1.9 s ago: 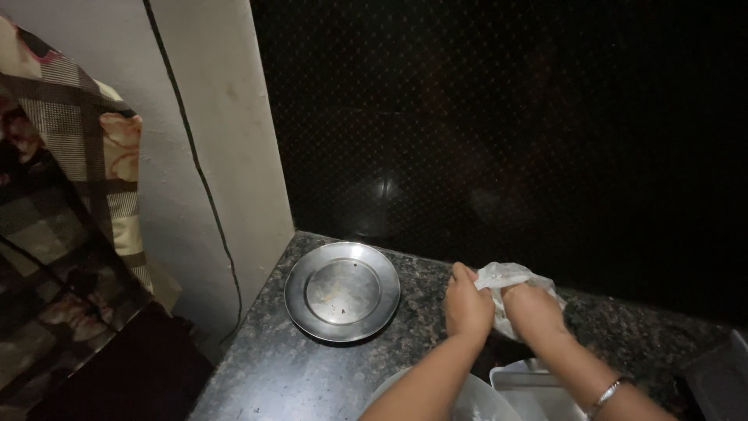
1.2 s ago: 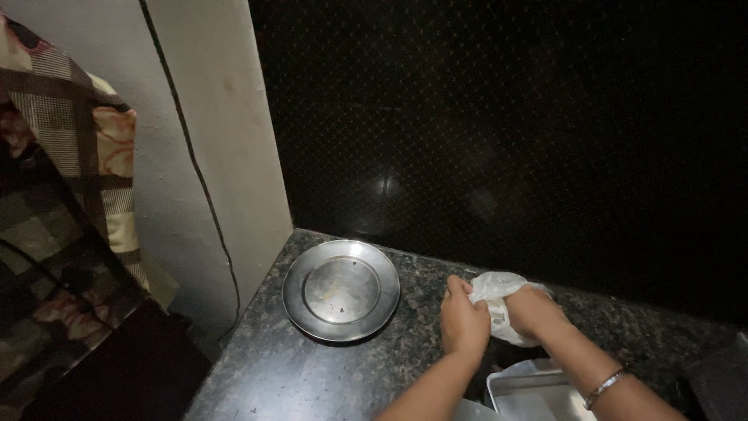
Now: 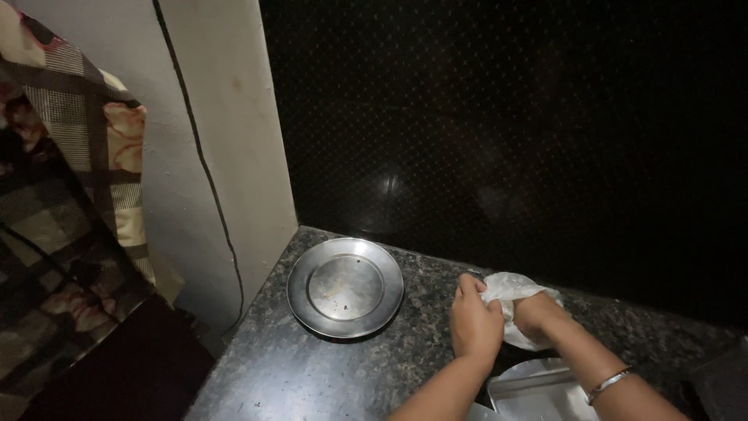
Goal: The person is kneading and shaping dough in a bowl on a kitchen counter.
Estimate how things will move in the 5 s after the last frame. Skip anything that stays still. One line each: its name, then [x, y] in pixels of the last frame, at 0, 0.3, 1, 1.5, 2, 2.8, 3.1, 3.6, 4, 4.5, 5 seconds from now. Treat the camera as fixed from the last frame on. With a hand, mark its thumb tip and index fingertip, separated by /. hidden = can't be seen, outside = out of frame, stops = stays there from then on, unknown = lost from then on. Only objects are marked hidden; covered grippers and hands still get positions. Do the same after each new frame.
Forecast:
translucent plastic mixing bowl: [480, 415] [480, 415] [480, 415] [480, 415] [480, 415] outside outside outside outside outside outside
white plastic flour bag: [518, 306] [524, 306] [526, 309] [537, 323] [544, 330] [548, 368] stops
left hand: [492, 302]/[478, 288] [494, 299]/[482, 288] [500, 298]/[487, 287] [510, 306]/[492, 293] [516, 324]/[482, 291] [465, 420]/[476, 395] [403, 372]/[411, 355] outside/[419, 400] outside/[391, 386] outside/[389, 383] outside/[395, 388]
right hand: [518, 311]/[515, 304] [525, 302]/[525, 298] [533, 309]/[528, 299] [552, 310]/[545, 304] [574, 327]/[559, 318] outside outside/[475, 420] outside/[458, 414] outside/[435, 403] [441, 418]/[434, 389] outside/[433, 408]

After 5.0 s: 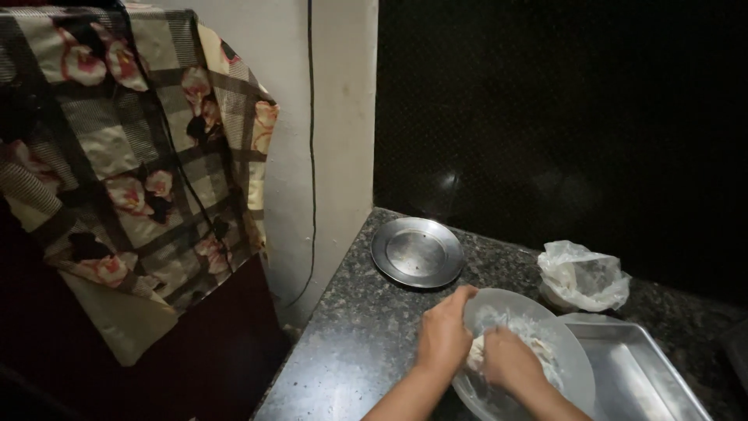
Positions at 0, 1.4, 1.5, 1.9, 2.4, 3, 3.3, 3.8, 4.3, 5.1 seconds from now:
lump of dough: [480, 352] [486, 368] [483, 371] [485, 353] [533, 340] [494, 364] [508, 348] [503, 353] [486, 351] [513, 390]
left hand: [460, 318]/[473, 291] [456, 314]/[468, 287] [457, 314]/[468, 288] [474, 321]/[463, 286] [453, 319]/[461, 290] [457, 326]/[459, 291] [461, 331]/[462, 296] [452, 320]/[458, 295] stops
right hand: [485, 358]/[490, 340] [501, 329]/[507, 328] [477, 356]/[494, 348] [481, 354]/[478, 329] [523, 329]/[522, 324] [496, 353]/[496, 327] [509, 350]/[492, 326] [501, 369]/[492, 342] [491, 355]/[491, 349] [500, 389]/[506, 376]

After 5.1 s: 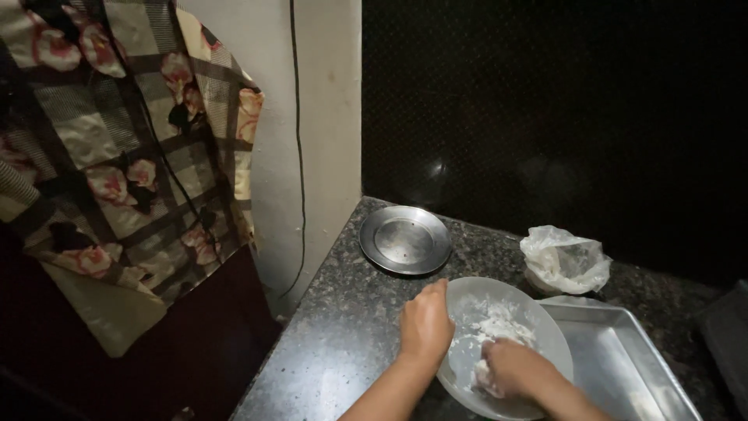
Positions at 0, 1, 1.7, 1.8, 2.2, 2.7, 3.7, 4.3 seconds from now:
lump of dough: [489, 375] [479, 313] [583, 291] [576, 284] [573, 288] [538, 306] [476, 298] [505, 313]
left hand: [437, 308]/[443, 279] [463, 265]/[477, 266] [570, 272]/[554, 260] [563, 260]/[556, 253] [547, 272]/[554, 267] [542, 286]/[556, 297] [454, 255]/[490, 275] [504, 280]/[510, 322]
right hand: [482, 375]/[489, 363] [515, 301]/[473, 289] [647, 247]/[580, 241] [629, 260]/[567, 241] [589, 279]/[533, 272] [573, 239]/[570, 229] [481, 307]/[486, 260] [505, 311]/[494, 285]

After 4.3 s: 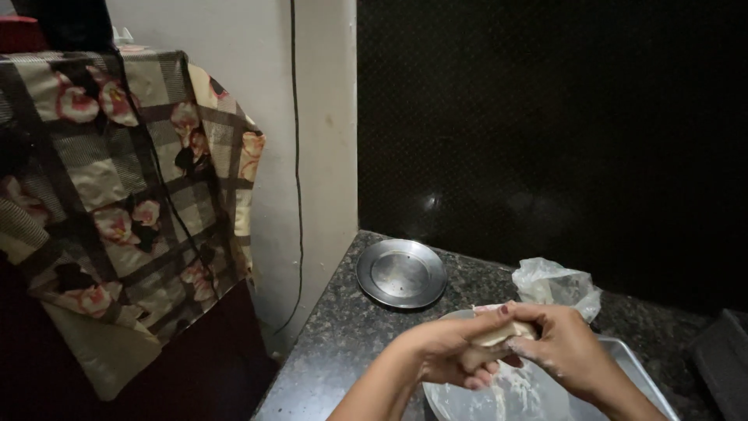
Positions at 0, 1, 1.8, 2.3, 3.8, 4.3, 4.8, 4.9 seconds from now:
lump of dough: [501, 339] [479, 313] [535, 310] [491, 318] [500, 301] [543, 325] [527, 339] [545, 337]
left hand: [498, 306]/[506, 348] [449, 261]/[492, 289] [488, 278]/[483, 295] [467, 276]/[507, 300] [487, 258]/[480, 237] [560, 296]/[528, 244] [504, 283]/[548, 284] [531, 286]/[576, 298]
right hand: [501, 337]/[490, 312] [529, 294]/[519, 277] [562, 313]/[554, 313] [575, 283]/[551, 252] [586, 307]/[502, 308] [585, 299]/[554, 256] [553, 319]/[522, 263] [548, 285]/[544, 241]

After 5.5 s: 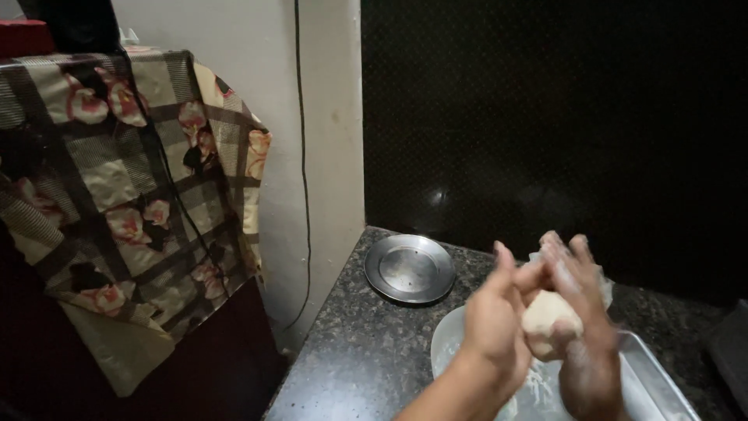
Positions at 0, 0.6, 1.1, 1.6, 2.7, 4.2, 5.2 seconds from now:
lump of dough: [549, 324] [511, 370] [538, 353] [598, 329] [545, 297] [535, 317] [540, 366]
left hand: [494, 251]/[559, 264] [490, 276]/[567, 291] [531, 302]/[558, 296] [581, 310]/[557, 284] [549, 275]/[526, 246] [538, 269]/[515, 241] [492, 271]/[547, 287]
right hand: [573, 304]/[548, 255] [491, 373]/[499, 325] [511, 362]/[515, 295] [542, 412]/[529, 369] [570, 267]/[517, 275] [565, 309]/[523, 292] [567, 323]/[557, 282]

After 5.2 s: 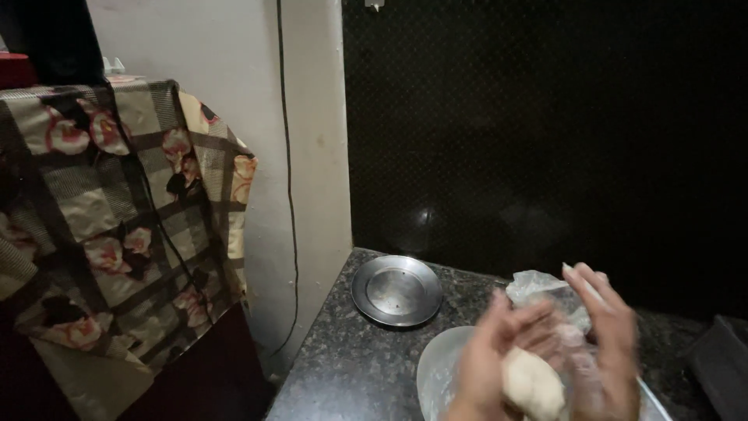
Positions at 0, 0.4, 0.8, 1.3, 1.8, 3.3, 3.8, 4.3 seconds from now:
lump of dough: [533, 384] [573, 372] [559, 375] [543, 372] [538, 362] [484, 402] stops
left hand: [481, 287]/[537, 302] [535, 317]/[588, 329] [529, 303]/[595, 318] [543, 308]/[579, 314] [493, 284]/[559, 292] [505, 333]/[502, 323] [500, 331]/[499, 329] [499, 331]/[498, 330]
right hand: [558, 338]/[545, 296] [613, 302]/[602, 222] [563, 318]/[586, 237] [551, 326]/[553, 264] [540, 336]/[551, 270] [561, 307]/[557, 299] [543, 322]/[548, 314] [545, 320]/[545, 321]

